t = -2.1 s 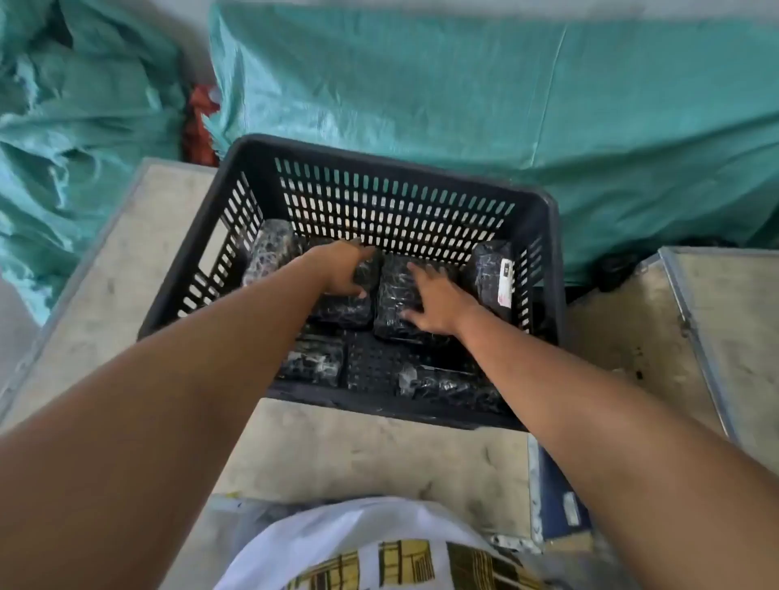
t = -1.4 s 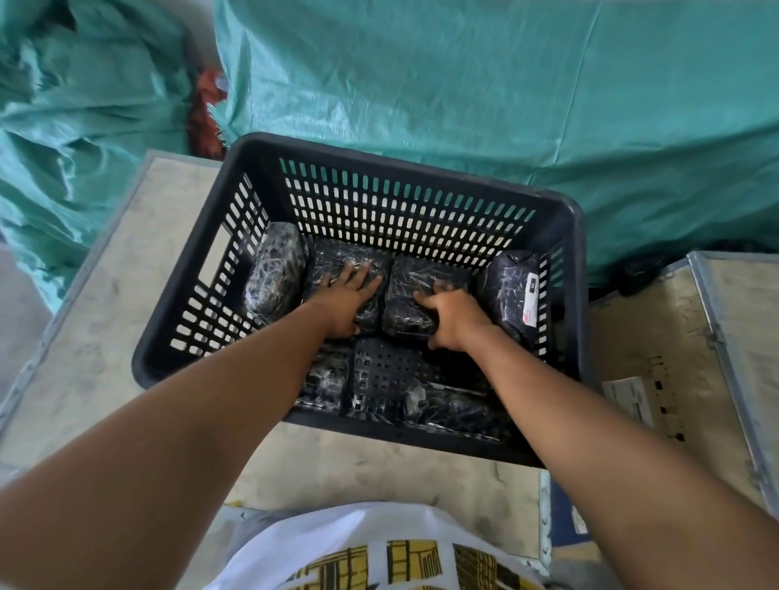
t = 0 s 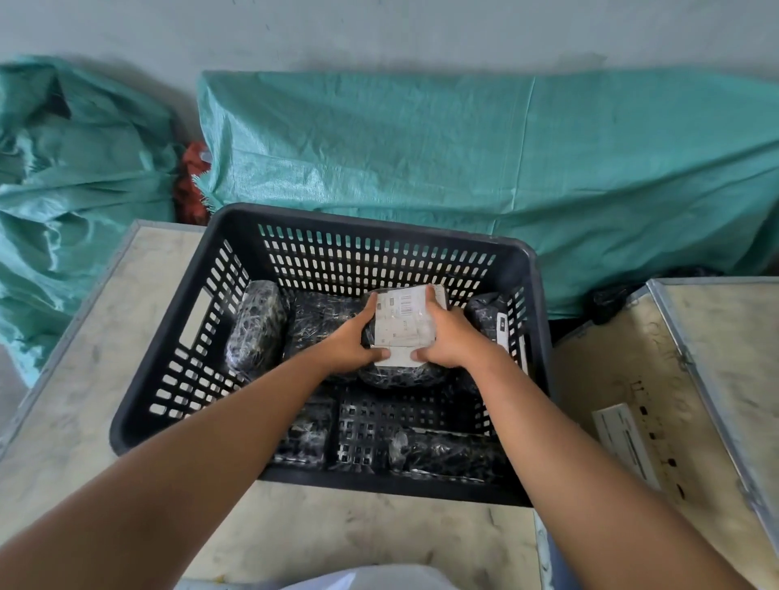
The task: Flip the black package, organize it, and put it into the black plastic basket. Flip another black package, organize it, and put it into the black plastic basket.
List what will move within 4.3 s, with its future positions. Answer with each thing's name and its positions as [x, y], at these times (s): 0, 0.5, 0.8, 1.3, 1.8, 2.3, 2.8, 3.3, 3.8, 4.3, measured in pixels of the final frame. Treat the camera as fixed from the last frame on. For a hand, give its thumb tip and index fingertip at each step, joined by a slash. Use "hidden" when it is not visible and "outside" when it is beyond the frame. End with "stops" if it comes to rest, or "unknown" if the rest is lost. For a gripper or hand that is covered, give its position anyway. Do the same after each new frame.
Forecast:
black wrapped package with white label: [405, 335] [416, 346] [403, 341] [407, 354] [407, 354] [407, 354] [407, 354] [407, 354] [407, 354] hidden
black package with long red-marked label: [489, 326] [489, 326] [489, 326] [461, 343] [460, 363] [479, 337] [458, 412] [458, 405] [420, 347] [420, 329]
left hand: [390, 355]/[374, 292] [397, 386]/[396, 326] [384, 381]/[380, 332] [375, 380]/[373, 331] [396, 371]/[392, 336] [456, 418]/[425, 291] [409, 345]/[380, 260] [393, 298]/[370, 229] [399, 347]/[395, 285] [404, 362]/[394, 300]
right hand: [414, 356]/[427, 282] [428, 361]/[450, 319] [414, 372]/[426, 317] [439, 344]/[463, 296] [448, 362]/[470, 318] [471, 311]/[474, 296] [476, 318]/[490, 278] [462, 360]/[487, 280] [418, 356]/[446, 294] [418, 361]/[447, 304]

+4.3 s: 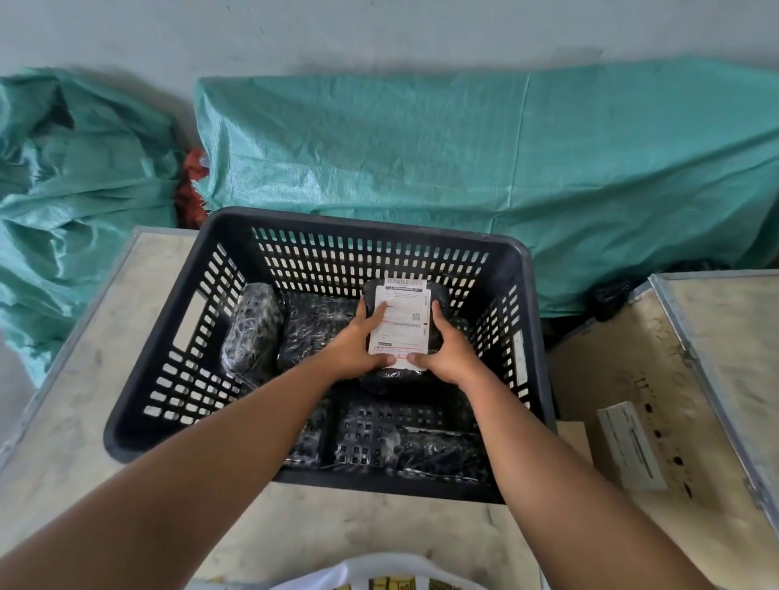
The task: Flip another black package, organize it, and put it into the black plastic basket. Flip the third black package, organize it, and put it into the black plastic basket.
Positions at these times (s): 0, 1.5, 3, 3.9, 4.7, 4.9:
black package with long red-marked label: [402, 328] [391, 416] [391, 416] [391, 416] hidden hidden
black bubble-wrapped package with white label: [436, 454] [411, 443] [409, 322] [399, 324] [375, 352] [375, 352]
black wrapped package with white label: [314, 328] [314, 328] [314, 328] [314, 328] [314, 328] [334, 326]
left hand: [393, 363]/[382, 301] [383, 442]/[407, 400] [393, 343]/[381, 277] [391, 342]/[375, 294] [255, 305]/[258, 264] [236, 307]/[235, 261]
right hand: [407, 362]/[436, 303] [440, 427]/[424, 406] [428, 330]/[435, 273] [403, 339]/[430, 288] [333, 318]/[349, 275] [322, 352]/[333, 298]

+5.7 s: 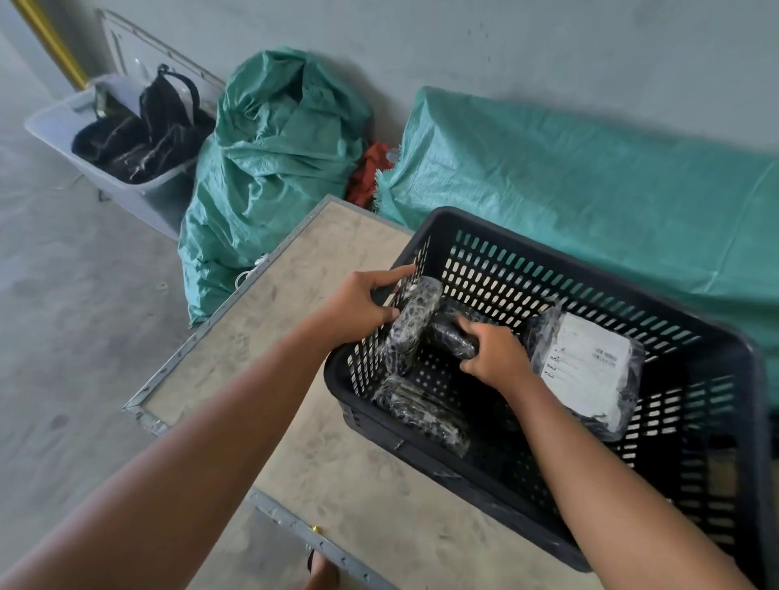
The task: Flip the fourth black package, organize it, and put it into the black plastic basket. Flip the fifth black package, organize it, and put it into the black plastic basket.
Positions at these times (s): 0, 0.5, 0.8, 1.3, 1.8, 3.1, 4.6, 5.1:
black wrapped package with white label: [456, 332] [476, 347] [516, 331] [629, 335] [550, 296] [487, 341] [475, 368] [475, 368]
black bubble-wrapped package with white label: [410, 322] [410, 322] [410, 322] [410, 322] [410, 322] [410, 322] [435, 292] [424, 314]
left hand: [392, 311]/[414, 267] [400, 312]/[416, 260] [393, 304]/[398, 255] [511, 297]/[539, 262] [500, 276]/[505, 236] [468, 332]/[461, 312] [386, 275]/[421, 230] [367, 298]/[397, 256]
right hand: [465, 366]/[461, 318] [486, 334]/[475, 304] [537, 305]/[534, 271] [640, 263]/[621, 223] [542, 305]/[586, 250] [503, 380]/[509, 341] [403, 317]/[429, 276] [433, 317]/[450, 278]

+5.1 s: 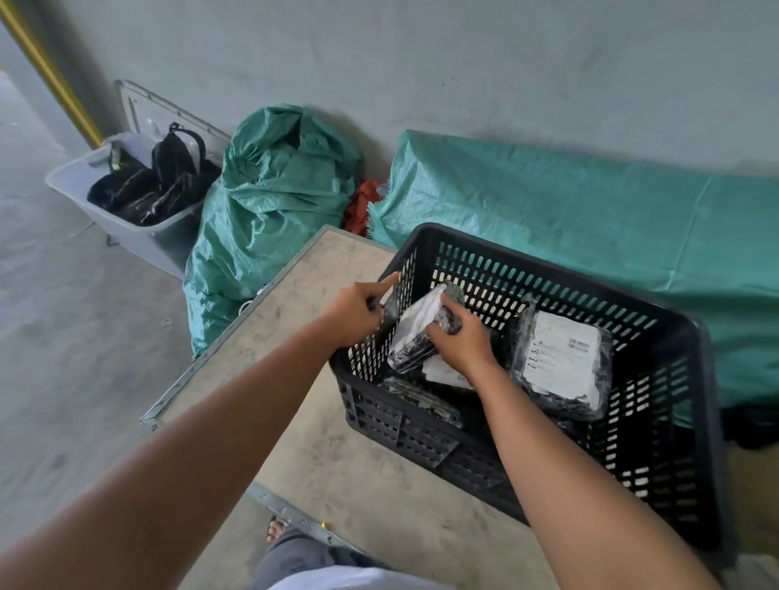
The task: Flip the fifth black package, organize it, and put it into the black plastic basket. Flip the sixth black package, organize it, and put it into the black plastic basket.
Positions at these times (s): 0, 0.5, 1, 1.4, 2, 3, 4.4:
black bubble-wrapped package with white label: [422, 327] [491, 313] [516, 287] [492, 296] [478, 332] [494, 309] [512, 339]
black bubble-wrapped package with white label: [421, 400] [421, 400] [421, 400] [421, 400] [421, 400] [421, 400] [447, 387]
left hand: [371, 306]/[397, 271] [460, 288]/[470, 251] [472, 271]/[491, 241] [468, 289]/[478, 256] [443, 375]/[462, 305] [457, 332]/[470, 284] [430, 368]/[457, 342]
right hand: [429, 324]/[444, 291] [534, 318]/[522, 267] [599, 276]/[605, 230] [498, 311]/[546, 266] [476, 355]/[506, 311] [493, 319]/[508, 289] [476, 391]/[469, 370]

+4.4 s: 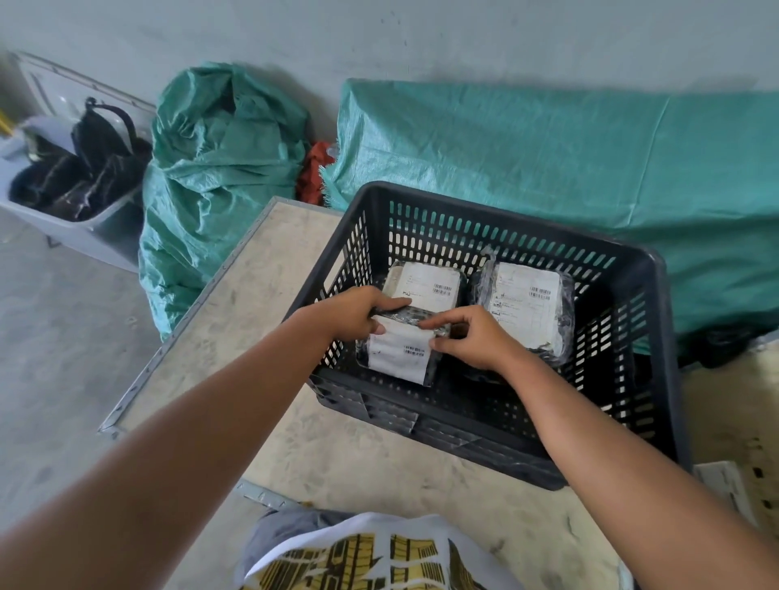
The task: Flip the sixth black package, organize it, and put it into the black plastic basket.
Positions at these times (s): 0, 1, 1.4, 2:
black bubble-wrapped package with white label: [402, 346] [438, 218] [439, 258] [426, 278]
left hand: [380, 329]/[406, 298] [403, 220]/[400, 166] [415, 272]/[416, 231] [406, 295]/[406, 256]
right hand: [428, 344]/[418, 325] [459, 246]/[484, 186] [447, 283]/[469, 236] [438, 306]/[453, 270]

